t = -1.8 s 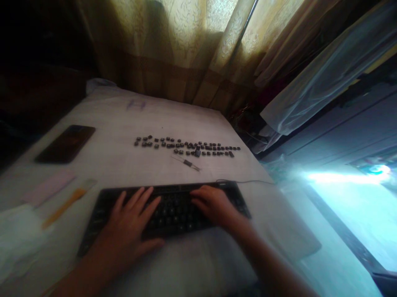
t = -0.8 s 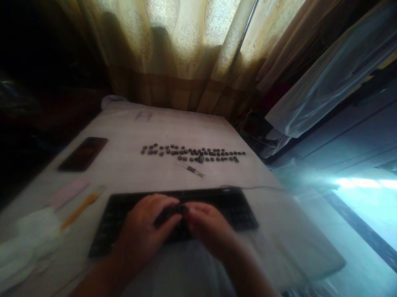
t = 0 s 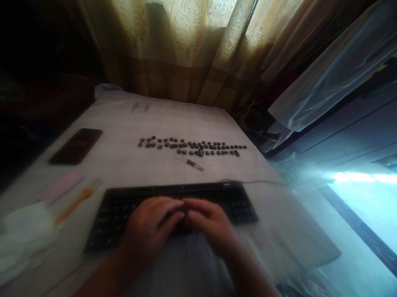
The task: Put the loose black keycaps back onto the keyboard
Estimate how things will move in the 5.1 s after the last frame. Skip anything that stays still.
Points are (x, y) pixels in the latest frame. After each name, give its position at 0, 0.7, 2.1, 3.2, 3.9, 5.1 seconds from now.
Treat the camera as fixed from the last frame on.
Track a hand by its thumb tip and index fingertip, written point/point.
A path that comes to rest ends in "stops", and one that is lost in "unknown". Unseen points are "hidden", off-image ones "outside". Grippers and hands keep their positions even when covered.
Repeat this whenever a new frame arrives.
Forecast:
black keycap: (184, 210) (196, 196) hidden (193, 200) hidden hidden
left hand: (181, 213)/(182, 204) (170, 206)/(171, 195) (161, 200)/(165, 192) (184, 213)/(192, 201) (185, 214)/(194, 203) (180, 212)/(186, 200)
right hand: (185, 215)/(181, 202) (198, 197)/(194, 195) (195, 203)/(194, 206) (200, 203)/(192, 200) (198, 205)/(191, 202) (207, 198)/(200, 197)

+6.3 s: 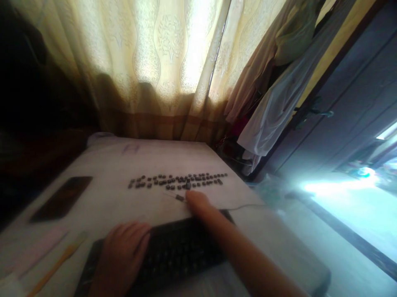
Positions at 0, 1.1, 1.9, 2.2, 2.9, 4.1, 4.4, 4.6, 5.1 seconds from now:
wire keycap puller with black handle: (180, 198) (188, 227) (199, 211) (191, 222) (189, 200) (190, 210) stops
black keycap: hidden hidden hidden (176, 247) hidden (159, 238) (162, 237) stops
left hand: (147, 236)/(150, 228) (180, 274)/(187, 261) (178, 274)/(185, 257) (173, 254)/(172, 236) (154, 240)/(153, 235) (155, 245)/(158, 234) (156, 242)/(159, 235) (156, 245)/(160, 235) (158, 246)/(158, 238)
right hand: (191, 202)/(186, 199) (185, 238)/(181, 238) (188, 223)/(188, 227) (180, 236)/(178, 241) (188, 208)/(187, 210) (160, 245)/(156, 237) (164, 242)/(157, 234) (164, 242)/(157, 232) (162, 245)/(161, 236)

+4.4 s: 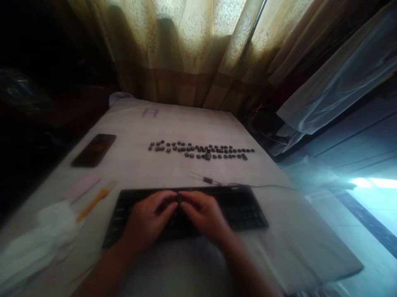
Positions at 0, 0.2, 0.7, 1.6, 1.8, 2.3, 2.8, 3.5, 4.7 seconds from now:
black keycap: (179, 199) (179, 199) (179, 200) (182, 204) (184, 204) (184, 205) (185, 205) (184, 207) (188, 217)
left hand: (173, 203)/(176, 197) (173, 204)/(177, 197) (175, 206)/(175, 199) (179, 207)/(180, 201) (180, 208)/(181, 203) (179, 208)/(180, 205) (181, 211)/(181, 203) (182, 212)/(185, 207) (161, 222)/(167, 209)
right hand: (181, 204)/(174, 195) (181, 204)/(174, 194) (180, 206)/(178, 198) (185, 210)/(183, 201) (186, 207)/(183, 203) (187, 208)/(183, 203) (188, 211)/(184, 204) (186, 211)/(186, 207) (193, 219)/(190, 215)

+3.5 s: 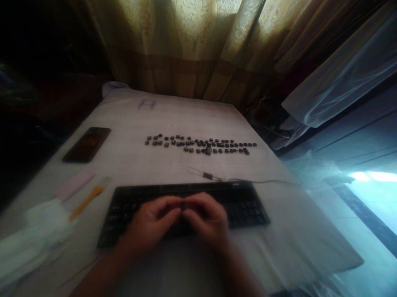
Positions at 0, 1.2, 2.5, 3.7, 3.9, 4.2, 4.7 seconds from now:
black keycap: (183, 205) (187, 215) (187, 213) (175, 205) stops
left hand: (180, 211)/(184, 204) (159, 220)/(165, 207) (162, 221)/(169, 207) (167, 224)/(173, 209) (166, 223)/(173, 209) (167, 223)/(173, 209) (169, 224)/(172, 209)
right hand: (184, 210)/(184, 206) (192, 217)/(189, 213) (192, 216)/(186, 211) (178, 206)/(175, 202) stops

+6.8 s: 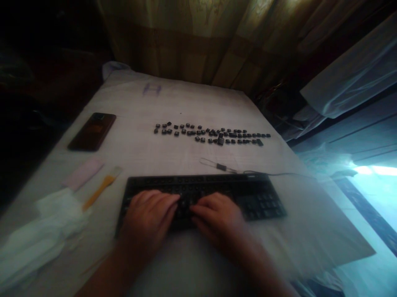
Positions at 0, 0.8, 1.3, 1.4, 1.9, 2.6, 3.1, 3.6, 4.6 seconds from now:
left hand: (172, 204)/(178, 198) (184, 220)/(186, 212) (181, 219)/(183, 209) (182, 219)/(185, 211) (184, 220)/(188, 219) (181, 234)/(189, 227) (182, 228)/(191, 223) (185, 226)/(189, 214) (183, 225)/(188, 214)
right hand: (196, 215)/(189, 211) (188, 220)/(188, 212) (191, 218)/(189, 214) (193, 217)/(189, 206) (198, 218)/(192, 220) (201, 221)/(198, 226) (200, 220)/(197, 226) (199, 219)/(192, 222) (196, 218)/(189, 214)

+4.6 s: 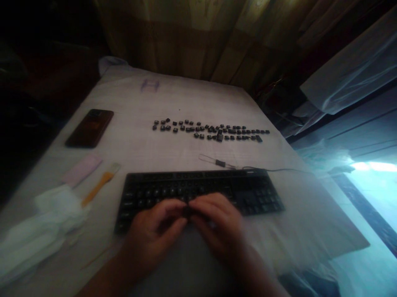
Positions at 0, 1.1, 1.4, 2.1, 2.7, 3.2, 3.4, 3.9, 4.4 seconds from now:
black keycap: (188, 211) (193, 199) (190, 193) (187, 190) (186, 191) hidden hidden hidden hidden
left hand: (182, 220)/(187, 209) (178, 210)/(179, 205) (178, 211)/(183, 207) (179, 211)/(185, 205) (178, 212)/(185, 205) (178, 211)/(185, 205) (178, 211)/(184, 206) (177, 211)/(185, 205) (174, 210)/(184, 205)
right hand: (194, 212)/(188, 208) (198, 201)/(194, 194) (195, 195)/(190, 191) (191, 192)/(187, 190) (190, 190)/(189, 194) (199, 189)/(188, 188) (197, 195)/(185, 195) (213, 183)/(198, 179) (226, 163)/(222, 161)

